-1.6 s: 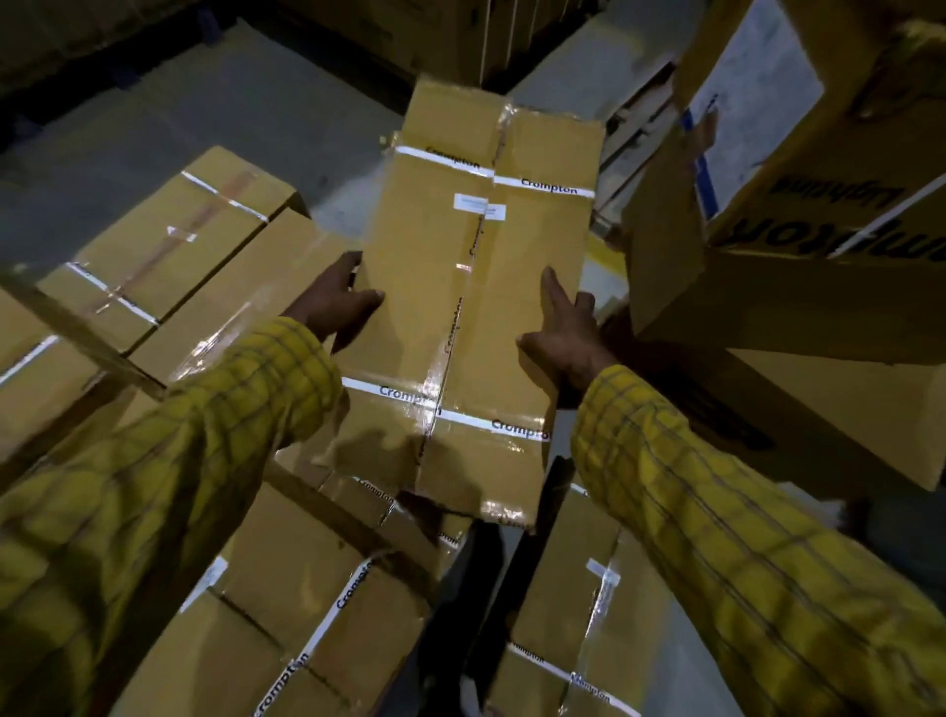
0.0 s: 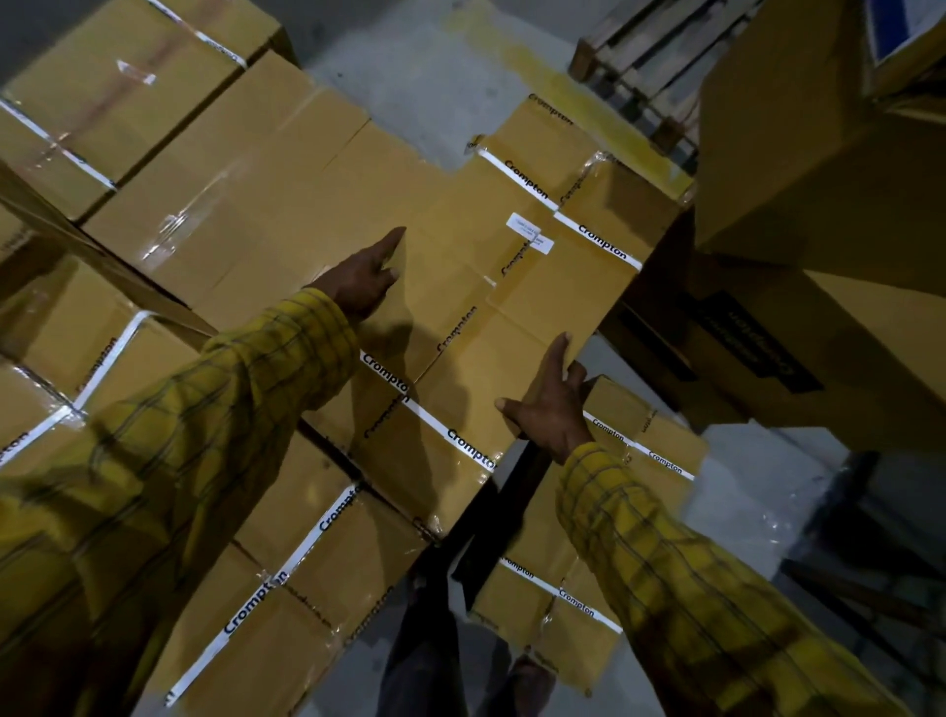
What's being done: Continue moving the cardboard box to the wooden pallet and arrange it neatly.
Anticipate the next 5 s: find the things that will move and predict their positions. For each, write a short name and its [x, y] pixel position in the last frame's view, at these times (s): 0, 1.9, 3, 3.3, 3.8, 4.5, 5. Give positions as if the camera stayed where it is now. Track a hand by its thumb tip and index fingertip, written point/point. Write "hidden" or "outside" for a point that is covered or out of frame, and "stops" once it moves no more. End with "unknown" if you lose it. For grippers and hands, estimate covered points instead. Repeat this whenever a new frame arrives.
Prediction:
strapped Crompton cardboard box: [576, 532] [662, 589] outside outside outside outside [294, 126]
left hand: [393, 268]/[396, 224] [636, 527]/[611, 477] unknown
right hand: [503, 401]/[571, 337] [732, 598]/[781, 565] unknown

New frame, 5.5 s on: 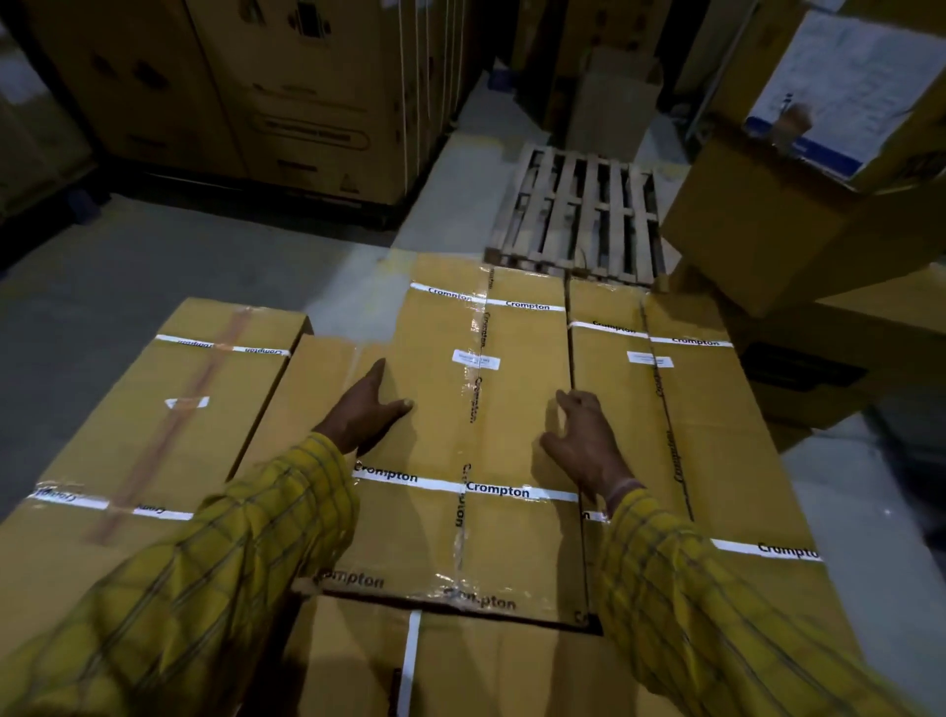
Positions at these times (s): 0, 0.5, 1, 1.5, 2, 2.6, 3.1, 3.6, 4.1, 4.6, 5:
strapped Crompton cardboard box: [473, 421] [468, 428] [469, 421] [470, 416] [479, 400] stops
left hand: [414, 401]/[390, 364] [411, 407]/[381, 374] [409, 456]/[363, 407] [405, 520]/[364, 455] [345, 659]/[317, 541] unknown
right hand: [544, 441]/[561, 399] [520, 467]/[536, 429] [522, 469]/[538, 430] [516, 510]/[546, 462] [496, 624]/[533, 528] unknown

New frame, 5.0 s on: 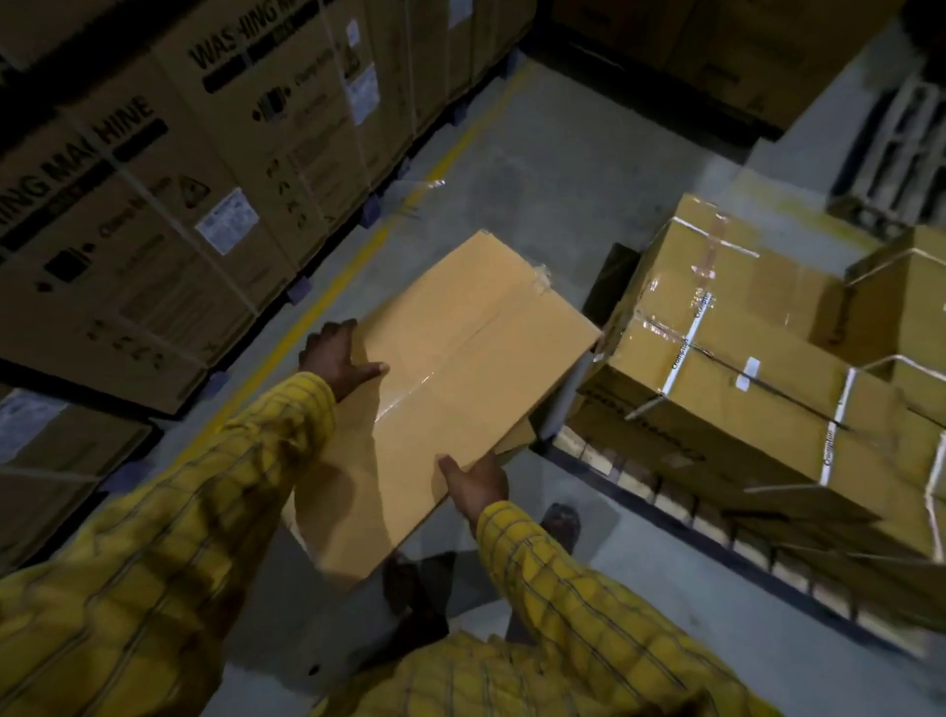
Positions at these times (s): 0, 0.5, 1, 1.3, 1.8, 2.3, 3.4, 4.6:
plain taped cardboard box: [436, 392] [516, 316] [739, 245] [846, 224] outside outside [851, 288] [862, 292]
left hand: [386, 368]/[349, 324] [508, 282]/[450, 248] [762, 236]/[700, 186] [869, 213]/[816, 160] outside/[937, 163] outside [850, 283]/[818, 252] [843, 320]/[807, 271]
right hand: [440, 453]/[477, 456] [560, 361]/[597, 354] [835, 285]/[872, 272] [926, 265]/outside outside outside [886, 310]/[926, 304] [882, 328]/[907, 319]

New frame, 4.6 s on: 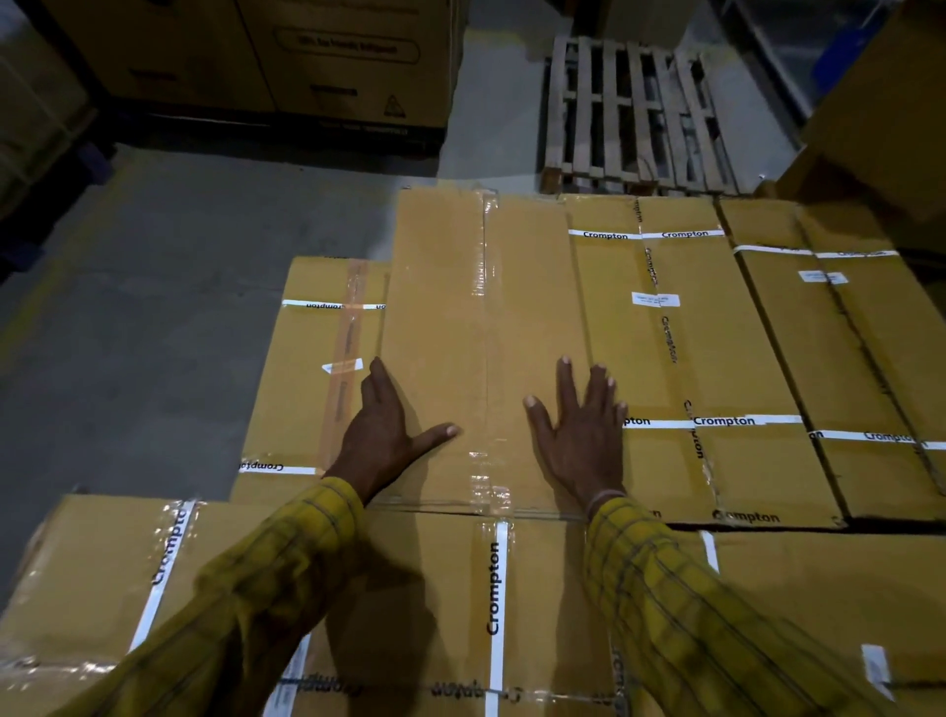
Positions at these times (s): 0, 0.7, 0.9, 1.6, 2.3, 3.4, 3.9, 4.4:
plain taped cardboard box: [485, 352] [478, 326] stops
left hand: [457, 429]/[377, 361] [365, 537]/[333, 447] [227, 606]/[206, 505] outside outside unknown
right hand: [534, 401]/[569, 363] [481, 469]/[520, 408] [322, 523]/[364, 429] outside outside unknown

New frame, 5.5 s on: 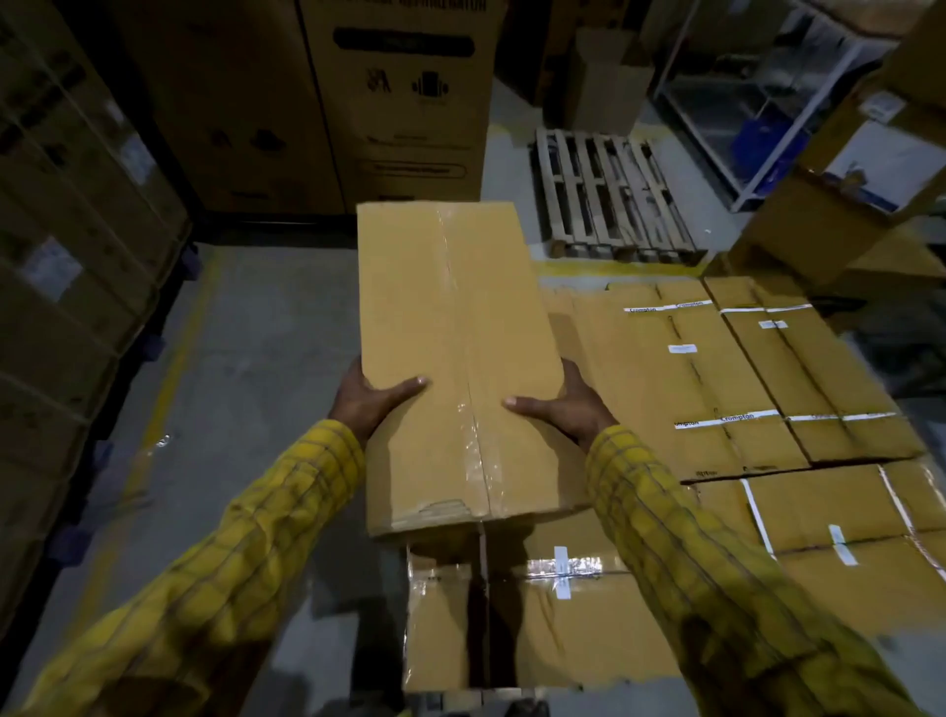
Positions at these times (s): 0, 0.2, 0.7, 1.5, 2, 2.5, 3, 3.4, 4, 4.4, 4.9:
plain taped cardboard box: [461, 362] [463, 306] [470, 343] [477, 392] [483, 391] [485, 390] [480, 381] stops
left hand: [426, 384]/[395, 359] [432, 333]/[398, 310] [448, 354]/[421, 336] [456, 401]/[428, 378] [465, 403]/[433, 384] [469, 457]/[430, 441] [461, 514]/[435, 483] [456, 512]/[427, 484] [472, 535]/[465, 491] [469, 543]/[462, 489] [437, 538]/[449, 485]
right hand: [505, 402]/[547, 362] [507, 350]/[545, 316] [499, 360]/[531, 341] [496, 404]/[540, 400] [505, 427]/[534, 403] [518, 459]/[537, 431] [605, 605]/[627, 573] [615, 599]/[626, 569] [533, 596]/[556, 560] [519, 576]/[546, 538] [451, 508]/[456, 479]

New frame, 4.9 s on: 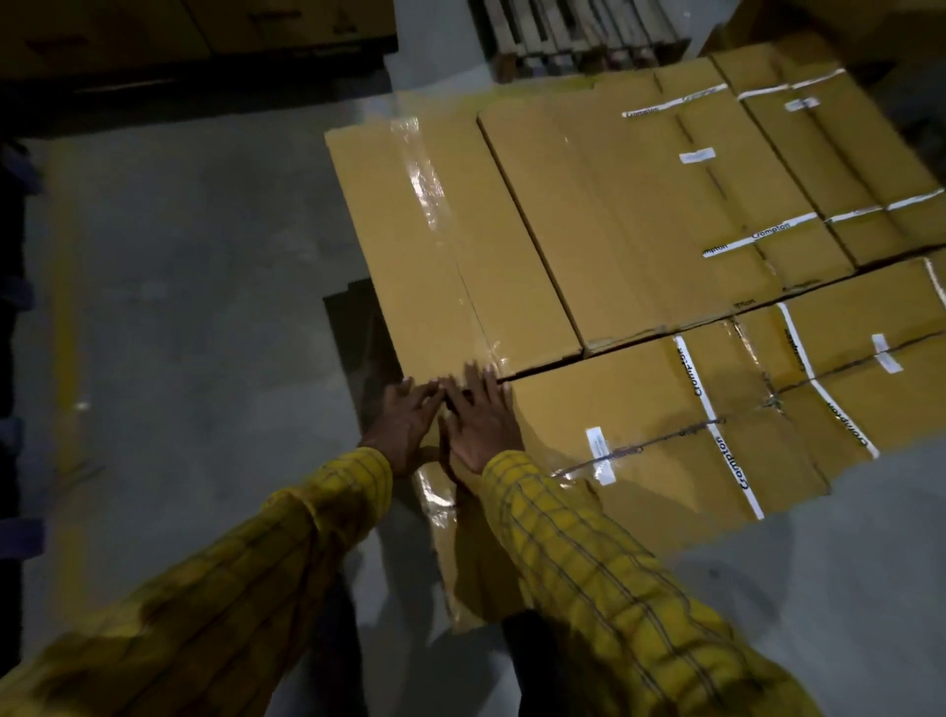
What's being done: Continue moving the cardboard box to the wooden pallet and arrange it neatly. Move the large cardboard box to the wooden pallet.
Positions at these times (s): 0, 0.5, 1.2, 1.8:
left hand: [438, 452]/[439, 386] [228, 314]/[242, 260] outside outside
right hand: [448, 414]/[446, 377] [367, 326]/[407, 317] outside/[435, 48] outside

